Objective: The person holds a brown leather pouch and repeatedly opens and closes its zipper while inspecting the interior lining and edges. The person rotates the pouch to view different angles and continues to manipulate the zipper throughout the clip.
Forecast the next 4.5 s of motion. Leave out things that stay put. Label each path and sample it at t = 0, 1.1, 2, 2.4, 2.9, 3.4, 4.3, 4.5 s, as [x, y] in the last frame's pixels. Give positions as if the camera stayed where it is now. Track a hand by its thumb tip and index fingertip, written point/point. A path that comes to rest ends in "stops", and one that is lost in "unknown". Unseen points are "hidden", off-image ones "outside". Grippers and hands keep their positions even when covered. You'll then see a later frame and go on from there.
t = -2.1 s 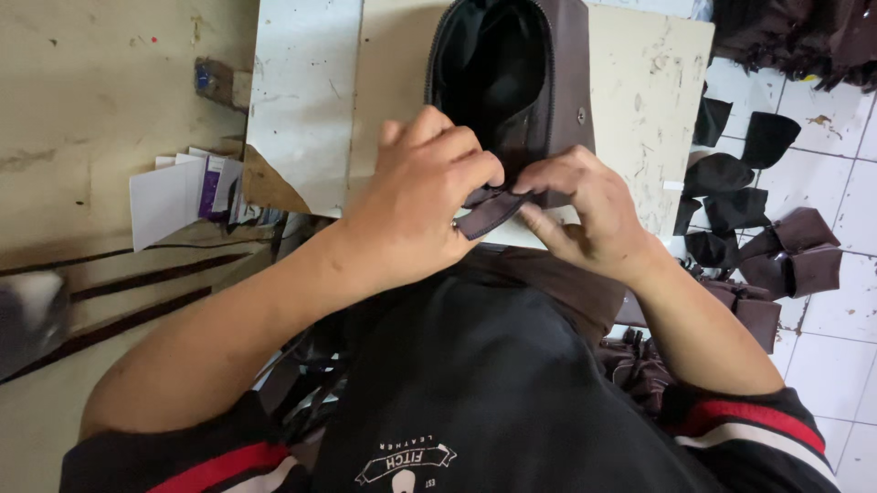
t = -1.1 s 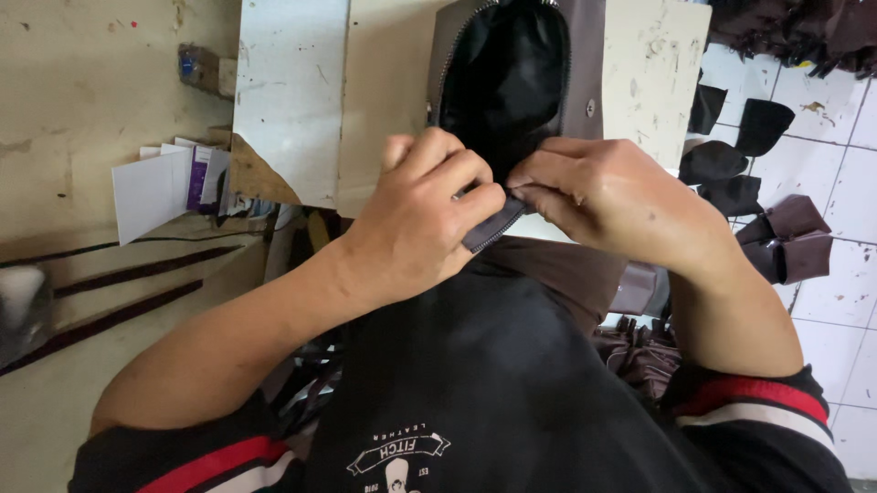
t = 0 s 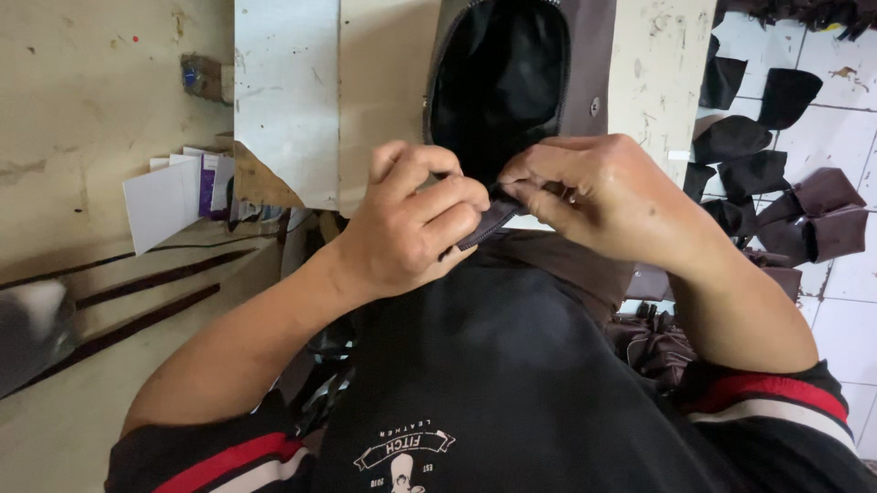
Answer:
brown leather zippered pouch: [517, 96] [511, 106] [508, 109] [506, 111] [504, 111] [503, 114] [494, 99] [490, 95]
left hand: [477, 199]/[459, 223] [480, 206]/[492, 234] [484, 212]/[493, 232] [479, 206]/[494, 233] [476, 204]/[493, 235] [474, 205]/[494, 237] [454, 197]/[468, 184] [443, 191]/[465, 179]
right hand: [513, 192]/[508, 186] [527, 203]/[508, 207] [513, 199]/[500, 199] [516, 205]/[501, 205] [518, 206]/[501, 201] [528, 211]/[494, 217] [505, 203]/[491, 184] [518, 185]/[509, 157]

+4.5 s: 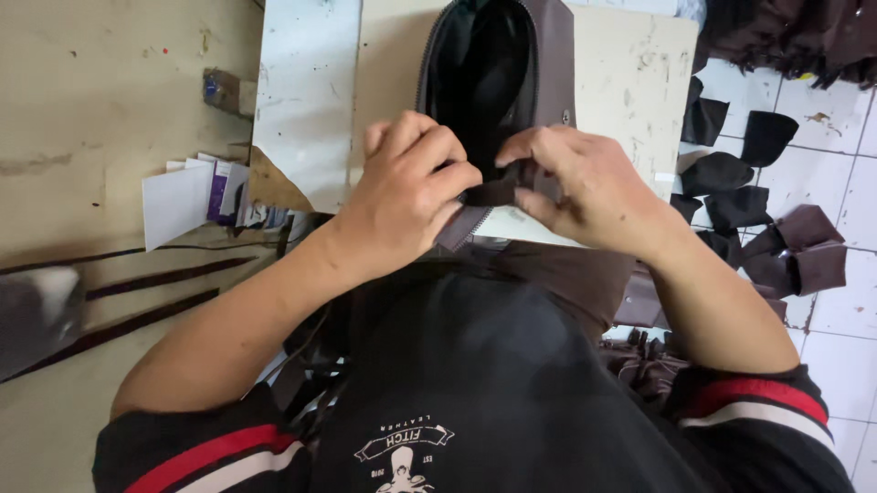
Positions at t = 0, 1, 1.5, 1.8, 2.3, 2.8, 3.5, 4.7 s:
brown leather zippered pouch: [496, 107] [511, 198] [518, 194] [521, 200] [530, 203] [541, 203] [519, 208] [483, 185]
left hand: [450, 193]/[471, 181] [504, 188]/[491, 162] [523, 180]/[522, 155] [528, 191]/[490, 186] [535, 235]/[496, 201] [536, 239]/[506, 214] [472, 201]/[467, 180] [440, 143]/[423, 140]
right hand: [519, 190]/[511, 162] [528, 177]/[522, 154] [543, 157]/[550, 155] [541, 172]/[553, 171] [542, 210]/[544, 207] [550, 210]/[552, 197] [533, 216]/[521, 147] [500, 124]/[489, 134]

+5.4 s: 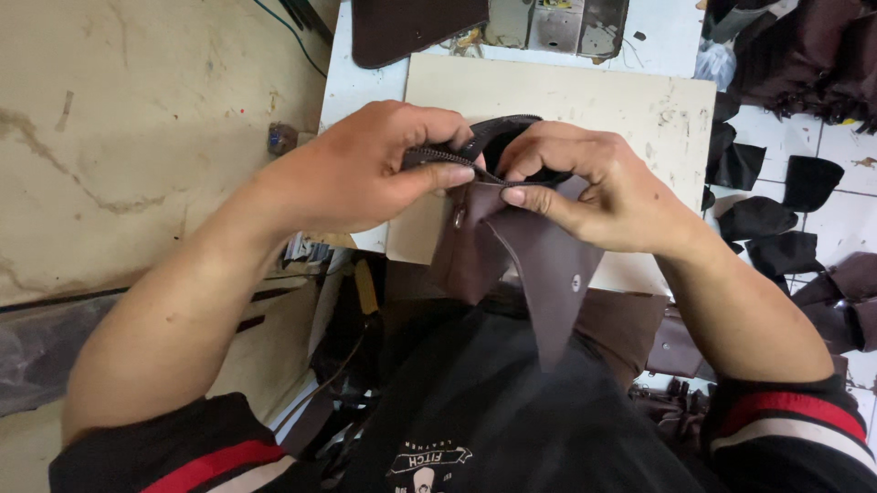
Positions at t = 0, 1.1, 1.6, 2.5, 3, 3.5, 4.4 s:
brown leather zippered pouch: [511, 226] [513, 238] [495, 232] [497, 232] [499, 228] [493, 227] [487, 228]
left hand: [471, 172]/[453, 187] [485, 226]/[476, 175] [464, 221]/[451, 216] [469, 219]/[456, 209] [453, 205]/[455, 197] [439, 205]/[443, 203] [448, 202]/[448, 202]
right hand: [508, 198]/[506, 197] [496, 219]/[496, 196] [490, 219]/[495, 208] [490, 214]/[492, 207] [492, 203]/[494, 204] [484, 210]/[471, 185] [490, 208]/[485, 173]

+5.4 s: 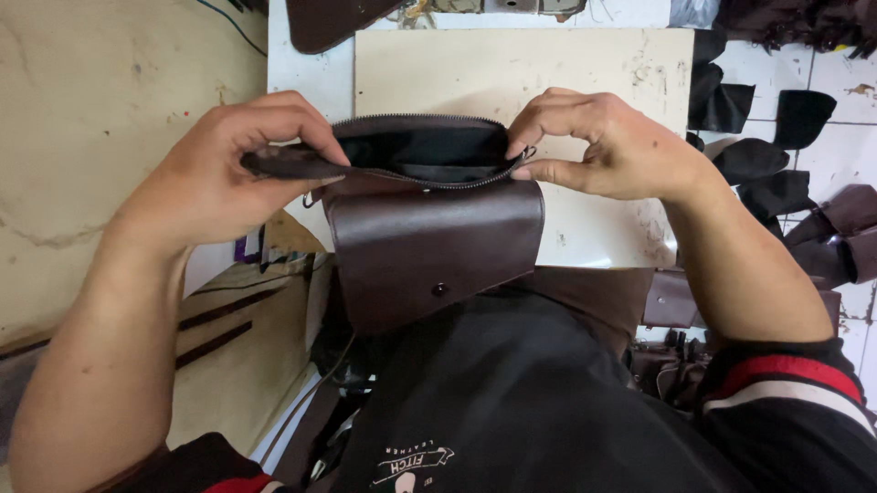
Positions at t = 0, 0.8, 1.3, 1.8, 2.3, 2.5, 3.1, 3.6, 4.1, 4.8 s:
brown leather zippered pouch: [428, 212] [444, 217] [430, 204] [434, 206] [436, 212] [436, 213] [443, 216] [456, 216] [464, 213] [461, 205]
left hand: [333, 181]/[341, 171] [357, 172]/[378, 177] [340, 157]/[346, 154] [345, 155]/[341, 151] [341, 165]/[344, 154] [339, 167]/[345, 156] [346, 172]/[352, 163] [353, 167]/[366, 172] [358, 158]/[378, 162] [383, 161]/[384, 156]
right hand: [521, 180]/[509, 159] [482, 190]/[467, 175] [520, 186]/[496, 152] [518, 162]/[503, 140] [521, 167]/[507, 142] [520, 174]/[508, 151] [526, 170]/[520, 149] [535, 176]/[533, 162] [542, 168]/[533, 152] [526, 172]/[522, 157]

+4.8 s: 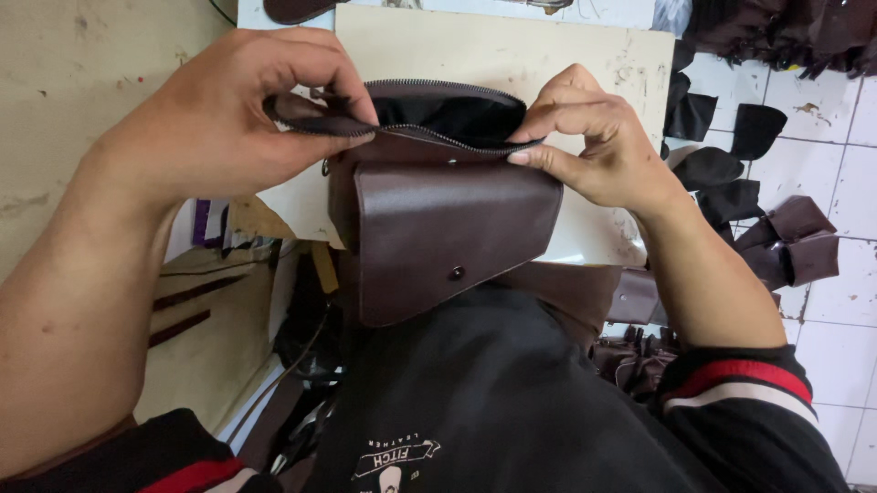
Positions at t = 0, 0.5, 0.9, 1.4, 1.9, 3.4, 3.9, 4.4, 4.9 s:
brown leather zippered pouch: [447, 192] [455, 199] [461, 199] [462, 191] [463, 194] [475, 218] [471, 215] [475, 206] [472, 205]
left hand: [368, 138]/[370, 134] [365, 152]/[370, 147] [373, 152]/[384, 149] [377, 147]/[385, 148] [355, 171]/[390, 170] [362, 234]/[414, 211] [392, 217]/[423, 199] [362, 206]/[418, 193] [394, 209]/[419, 195]
right hand: [514, 162]/[510, 145] [518, 165]/[519, 156] [523, 169]/[517, 159] [519, 163]/[523, 158] [516, 187]/[509, 168] [527, 202]/[525, 199] [534, 196]/[539, 191] [548, 173]/[546, 178] [561, 166]/[558, 169]

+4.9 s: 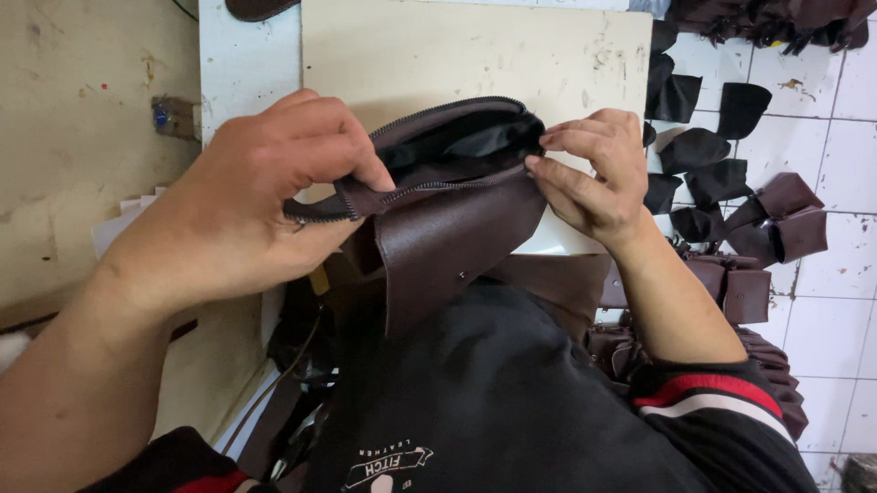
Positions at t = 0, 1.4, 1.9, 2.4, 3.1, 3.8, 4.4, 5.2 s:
brown leather zippered pouch: [444, 205] [447, 219] [456, 214] [459, 227] [468, 223] [465, 223] [446, 192] [443, 192]
left hand: [360, 215]/[385, 200] [287, 214]/[375, 201] [343, 201]/[413, 180] [345, 223]/[411, 216] [410, 256]/[428, 230] [437, 238]/[439, 223] [352, 176]/[394, 182] [352, 187]/[397, 190]
right hand: [536, 160]/[533, 163] [485, 201]/[477, 189] [485, 193]/[479, 181] [487, 219]/[478, 203] [466, 226]/[458, 212] [473, 225]/[468, 214] [446, 174]/[445, 179] [448, 188]/[438, 183]

